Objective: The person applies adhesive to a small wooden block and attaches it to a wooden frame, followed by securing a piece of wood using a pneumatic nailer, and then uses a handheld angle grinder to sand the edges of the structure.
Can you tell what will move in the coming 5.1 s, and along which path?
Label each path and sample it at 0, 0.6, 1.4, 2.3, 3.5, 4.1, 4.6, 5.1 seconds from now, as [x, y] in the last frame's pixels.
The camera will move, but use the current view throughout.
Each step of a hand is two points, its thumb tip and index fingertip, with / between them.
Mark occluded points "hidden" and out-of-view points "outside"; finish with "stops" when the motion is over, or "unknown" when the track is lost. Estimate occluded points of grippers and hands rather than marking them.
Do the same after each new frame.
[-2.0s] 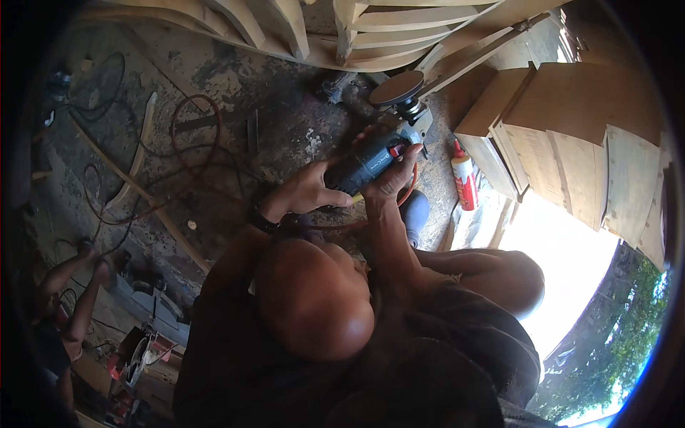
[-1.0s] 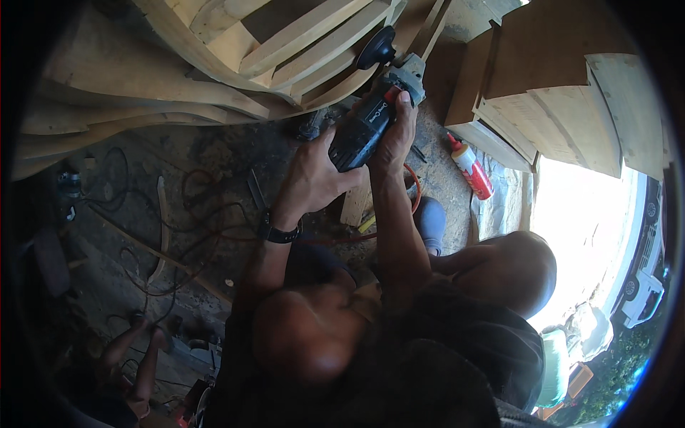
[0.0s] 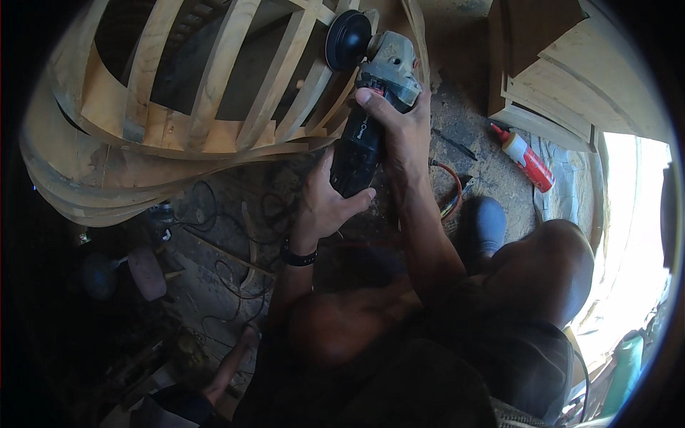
angle grinder with sanding disc: [369, 112] [352, 110] [359, 103] [322, 152] [371, 60] [356, 96] [376, 83] [361, 111]
left hand: [373, 190]/[356, 144] [361, 203]/[342, 152] [366, 201]/[346, 149] [333, 240]/[314, 193] [382, 159]/[363, 123] [366, 189]/[350, 151] [385, 174]/[366, 143] [368, 202]/[352, 166]
right hand: [364, 93]/[398, 78] [344, 84]/[386, 73] [355, 76]/[393, 58] [307, 160]/[364, 108] [367, 33]/[395, 25] [358, 79]/[392, 58] [376, 56]/[401, 46] [361, 95]/[393, 70]

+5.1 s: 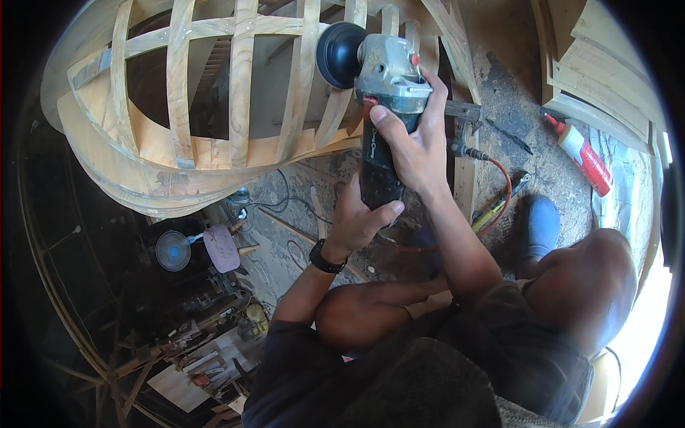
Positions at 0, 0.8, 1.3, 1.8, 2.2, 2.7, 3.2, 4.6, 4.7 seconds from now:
angle grinder with sanding disc: [386, 118] [339, 69] [329, 98] [340, 122] [352, 108] [369, 87] [352, 125] [292, 267] [315, 250]
left hand: [398, 204]/[389, 167] [381, 183]/[367, 133] [375, 204]/[360, 144] [379, 218]/[366, 160] [382, 207]/[372, 155] [399, 185]/[388, 141] [388, 222]/[372, 160] [327, 267]/[321, 268] [348, 257]/[341, 257]
right hand: [375, 108]/[416, 71] [308, 64]/[370, 11] [301, 93]/[362, 21] [314, 135]/[370, 55] [326, 117]/[381, 52] [346, 79]/[396, 28] [322, 146]/[384, 63] [335, 154]/[340, 145] [335, 156]/[338, 147]

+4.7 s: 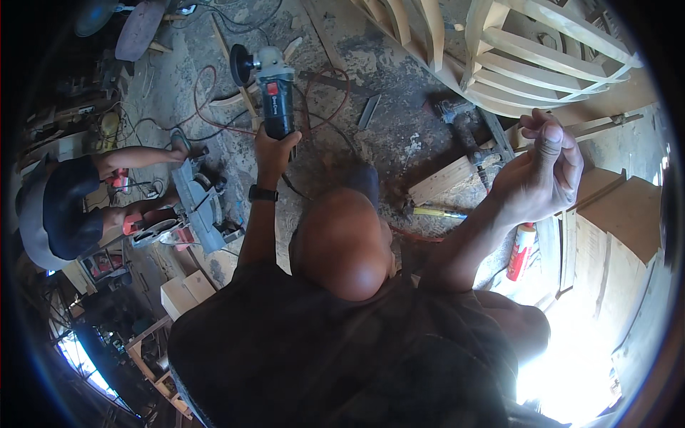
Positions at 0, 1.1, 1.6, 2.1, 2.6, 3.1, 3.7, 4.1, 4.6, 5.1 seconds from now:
angle grinder with sanding disc: [276, 98] [341, 55] stops
slightly curved wooden strip: [255, 120] [255, 120] [255, 120] [258, 169] [251, 205] [187, 133] [322, 67] [366, 44] [379, 48] [437, 59]
left hand: [294, 134]/[284, 127] [346, 80]/[324, 64] [330, 112]/[311, 98] [263, 173]/[254, 175] [258, 189]/[257, 196] [187, 118]/[193, 131] [371, 49]/[342, 28] [414, 59]/[387, 26] [408, 56]/[395, 34] [436, 77]/[437, 58]
right hand: [551, 127]/[551, 123] [581, 197]/[569, 194] [517, 132]/[495, 151] [425, 108]/[436, 126] [455, 198]/[462, 191] [457, 178]/[460, 175] [496, 132]/[507, 86] [493, 126]/[504, 87] [466, 134]/[463, 128] [455, 146]/[455, 137]

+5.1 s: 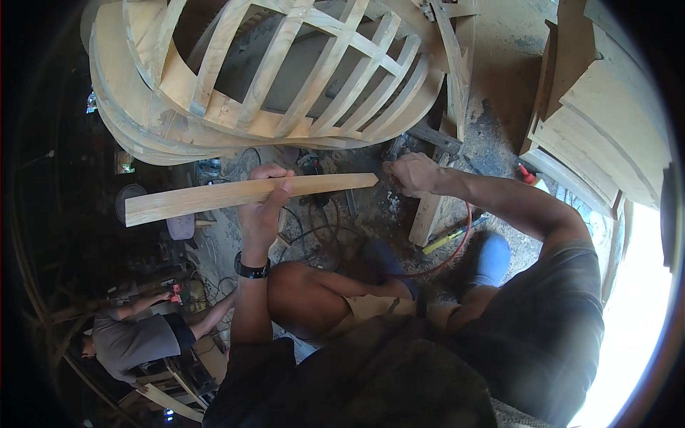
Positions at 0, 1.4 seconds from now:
slightly curved wooden strip: [255, 192] [254, 176]
left hand: [286, 184]/[281, 173] [312, 182]/[306, 168]
right hand: [398, 184]/[396, 176] [347, 231]/[314, 165]

